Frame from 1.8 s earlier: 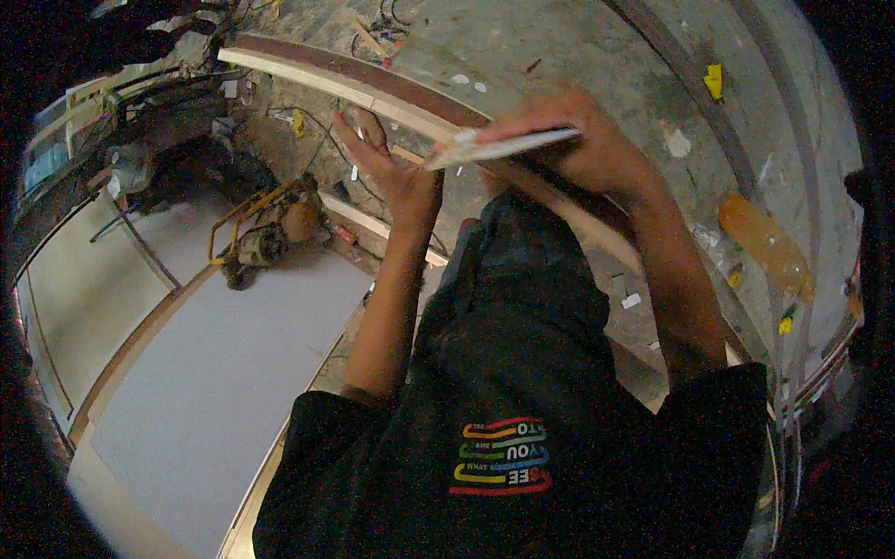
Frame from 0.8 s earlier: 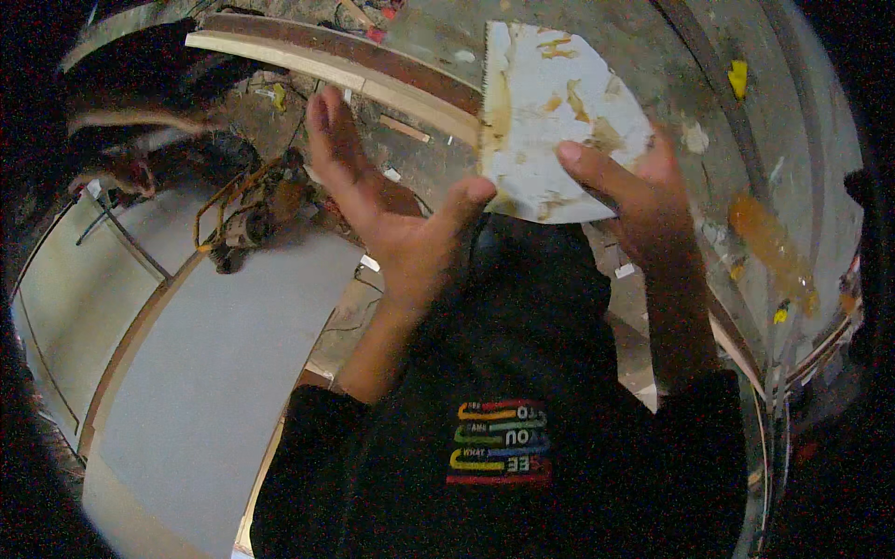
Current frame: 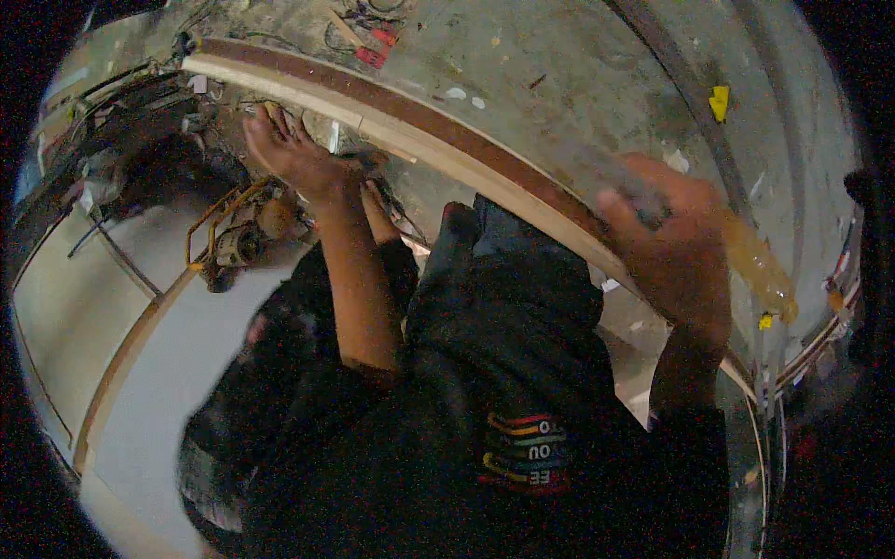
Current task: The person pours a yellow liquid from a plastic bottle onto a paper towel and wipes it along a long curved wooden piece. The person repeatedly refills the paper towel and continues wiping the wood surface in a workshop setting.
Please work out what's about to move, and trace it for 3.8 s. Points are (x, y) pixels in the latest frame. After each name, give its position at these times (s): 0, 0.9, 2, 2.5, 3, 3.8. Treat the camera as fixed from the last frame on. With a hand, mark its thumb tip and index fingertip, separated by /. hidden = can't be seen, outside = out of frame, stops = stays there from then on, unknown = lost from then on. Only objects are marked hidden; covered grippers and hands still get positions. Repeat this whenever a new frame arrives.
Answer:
white glue-stained spreader card: (615, 182) (481, 101) (437, 125) (406, 98) (395, 99) (466, 145)
left hand: (258, 127)/(259, 107) (243, 117)/(288, 65) (253, 117)/(303, 66) (247, 129)/(294, 65) (255, 130)/(296, 70) (257, 125)/(300, 68)
right hand: (611, 205)/(619, 164) (505, 134)/(510, 111) (456, 141)/(465, 119) (433, 108)/(444, 85) (422, 116)/(424, 100) (487, 152)/(482, 138)

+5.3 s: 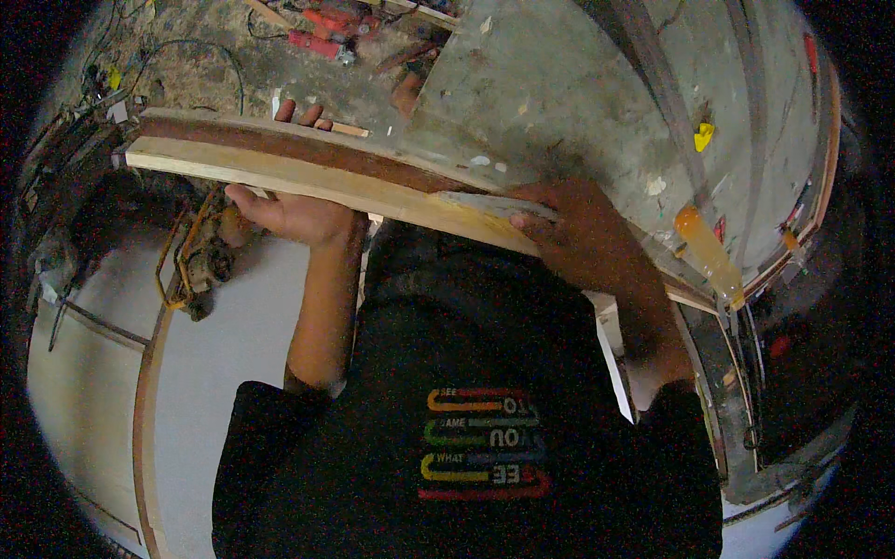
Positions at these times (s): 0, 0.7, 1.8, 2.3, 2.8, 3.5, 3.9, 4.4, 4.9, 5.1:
white glue-stained spreader card: (496, 207) (403, 163) (459, 194) (636, 307) (655, 296) (616, 328) (588, 313) (650, 359) (681, 345) (688, 359)
plastic bottle of yellow liquid: (709, 256) (709, 256) (709, 256) (709, 256) (709, 256) (709, 256) (709, 256) (709, 256) (689, 291) (714, 326)
left hand: (221, 195)/(280, 102) (229, 217)/(256, 116) (298, 172)/(277, 138) (421, 264)/(384, 218) (571, 304)/(583, 289) (499, 307)/(473, 285) (420, 287)/(379, 264) (609, 275)/(657, 248) (676, 311)/(724, 309) (707, 361)/(747, 358)
right hand: (519, 232)/(523, 199) (436, 185)/(434, 145) (465, 216)/(478, 154) (635, 320)/(649, 304) (656, 313)/(662, 291) (618, 326)/(630, 303) (600, 321)/(599, 305) (650, 367)/(665, 353) (682, 361)/(689, 337) (690, 373)/(700, 346)

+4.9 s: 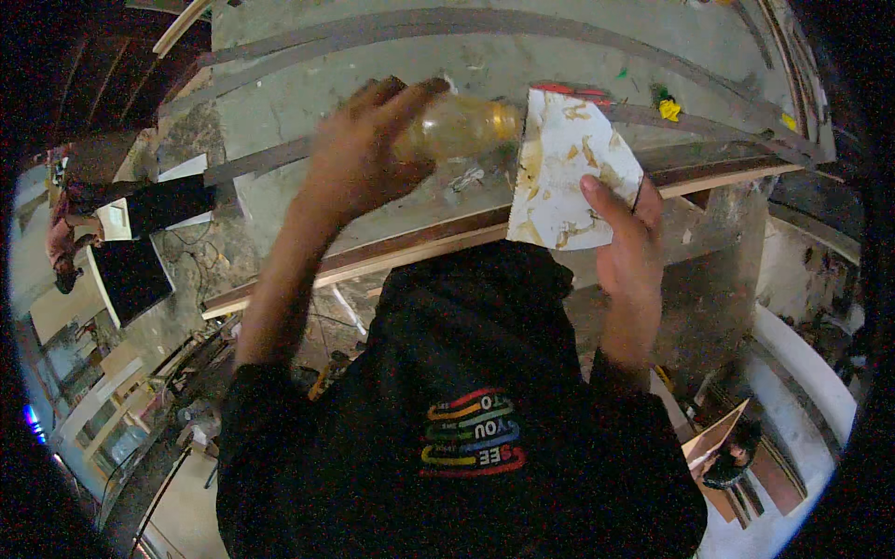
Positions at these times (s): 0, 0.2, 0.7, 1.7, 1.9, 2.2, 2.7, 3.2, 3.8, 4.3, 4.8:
white glue-stained spreader card: (571, 170) (566, 166) (545, 173) (511, 170) (503, 163) (487, 163) (494, 162) (491, 158) (484, 155) (479, 153) (470, 156)
plastic bottle of yellow liquid: (450, 127) (418, 110) (367, 110) (340, 87) (327, 76) (310, 82) (319, 79) (318, 76) (312, 75) (297, 78) (289, 77)
left hand: (421, 156)/(440, 86) (362, 144)/(413, 56) (303, 148)/(381, 29) (306, 143)/outside (313, 136)/outside (318, 143)/outside (324, 128)/outside (311, 112)/outside (284, 92)/outside (276, 85)/outside (253, 83)/outside
right hand: (590, 181)/(594, 152) (585, 173)/(583, 137) (574, 178)/(562, 135) (539, 175)/(528, 134) (532, 170)/(523, 130) (509, 174)/(505, 130) (524, 171)/(516, 127) (514, 171)/(513, 123) (506, 170)/(507, 122) (497, 167)/(504, 119) (486, 174)/(494, 128)

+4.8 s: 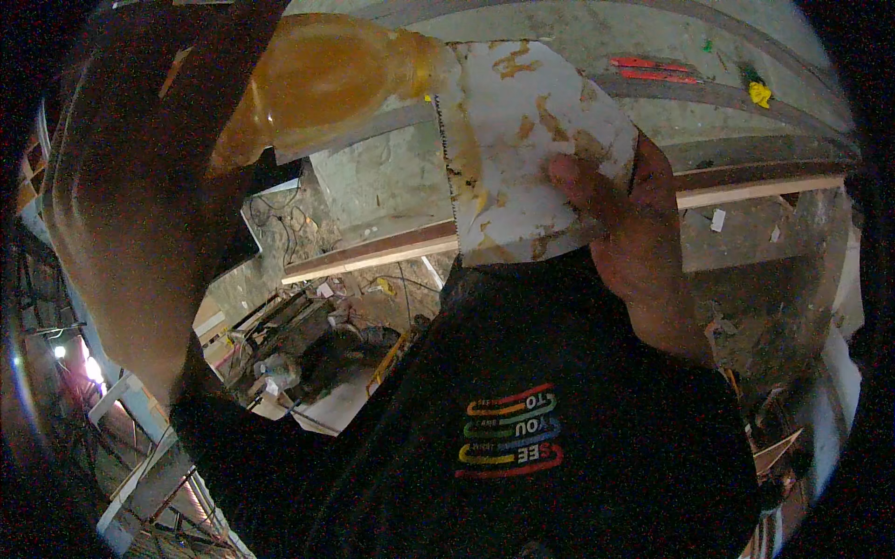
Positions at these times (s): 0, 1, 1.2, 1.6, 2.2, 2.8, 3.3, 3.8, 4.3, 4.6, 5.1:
white glue-stained spreader card: (530, 151) (506, 150) (504, 151) (508, 150) (509, 135) (510, 119) (523, 109) (510, 111) (510, 124) (509, 146) (464, 182)
plastic bottle of yellow liquid: (322, 84) (252, 119) (259, 119) (273, 115) (329, 139) (352, 176) (361, 202) (369, 215) (281, 206) (276, 218) (305, 190)
left hand: (279, 102)/outside (212, 99)/(186, 22) (212, 100)/(186, 29) (219, 102)/(201, 33) (297, 142)/(274, 88) (345, 184)/(315, 125) (360, 213)/(329, 153) (376, 225)/(348, 171) (303, 196)/(272, 195) (285, 203)/(271, 207) (337, 174)/(313, 169)
right hand: (544, 174)/(558, 117) (524, 191)/(531, 120) (525, 193)/(529, 120) (530, 192)/(533, 121) (542, 153)/(536, 110) (535, 113)/(534, 83) (554, 100)/(552, 73) (518, 137)/(525, 80) (521, 173)/(528, 97) (527, 159)/(529, 118) (475, 191)/(471, 166)

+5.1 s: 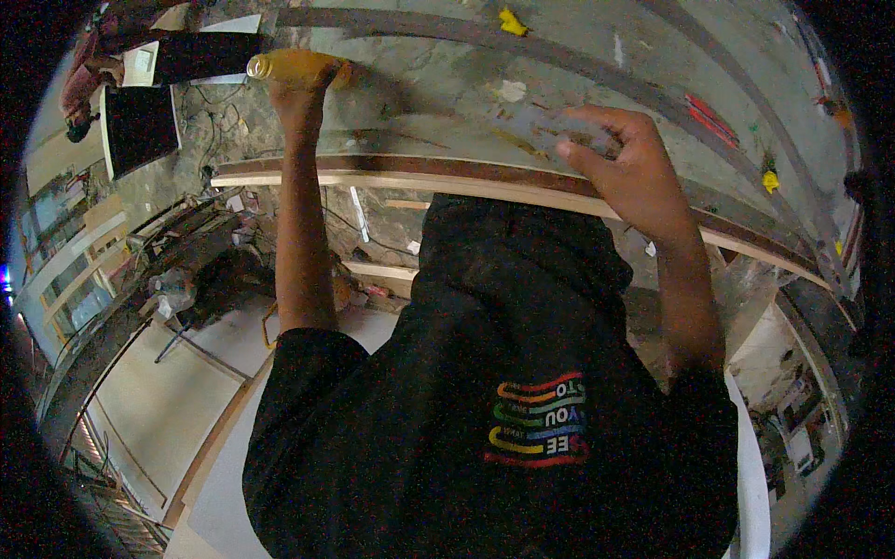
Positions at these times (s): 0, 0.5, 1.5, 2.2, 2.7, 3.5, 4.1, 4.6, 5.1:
white glue-stained spreader card: (552, 133) (455, 149) (437, 155) (457, 163) (527, 178) (569, 196) (541, 181) (500, 175) (480, 170)
left hand: (337, 66)/(309, 50) (304, 132)/(267, 116) (269, 178)/(296, 152) (273, 174)/(291, 155) (278, 172)/(295, 157) (272, 176)/(293, 158) (274, 169)/(291, 155) (274, 175)/(292, 156) (277, 172)/(300, 151)
right hand: (566, 148)/(565, 121) (471, 152)/(457, 145) (456, 156)/(450, 149) (470, 165)/(461, 153) (538, 177)/(525, 170) (584, 193)/(578, 183) (556, 183)/(544, 171) (512, 171)/(504, 159) (492, 174)/(491, 160)

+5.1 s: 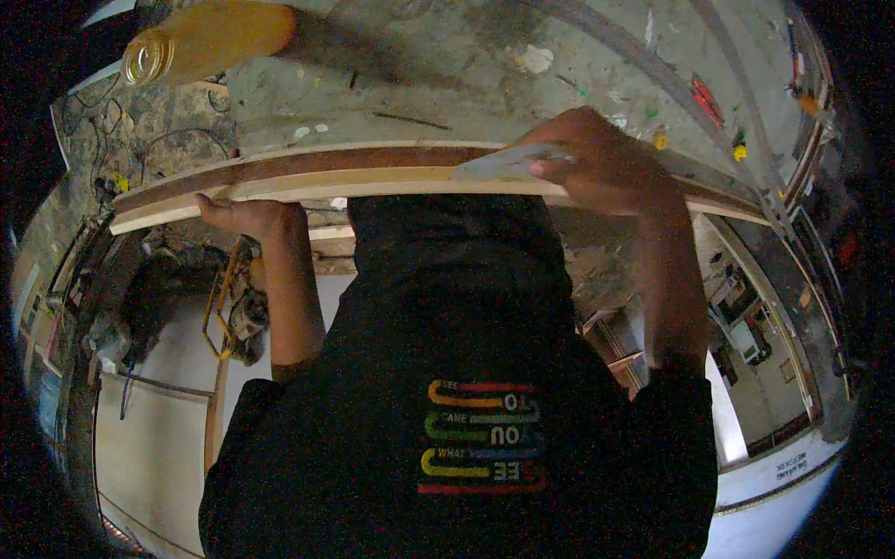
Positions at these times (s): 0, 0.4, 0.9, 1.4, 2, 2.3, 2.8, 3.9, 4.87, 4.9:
white glue-stained spreader card: (510, 164) (544, 153) (574, 168) (514, 165) (536, 162) (523, 164) (544, 153) (448, 154) (382, 163) (378, 166)
left hand: (197, 194)/(218, 150) (193, 198)/(206, 158) (197, 198)/(208, 167) (203, 157)/(227, 131) (213, 187)/(235, 153) (213, 191)/(234, 155) (222, 196)/(235, 160) (216, 228)/(222, 170) (218, 234)/(231, 168) (219, 233)/(231, 169)
right hand: (532, 172)/(519, 148) (573, 171)/(559, 148) (594, 178)/(577, 156) (550, 179)/(521, 158) (562, 165)/(550, 139) (551, 181)/(533, 145) (564, 163)/(547, 129) (462, 160)/(439, 121) (397, 166)/(376, 120) (393, 161)/(372, 113)

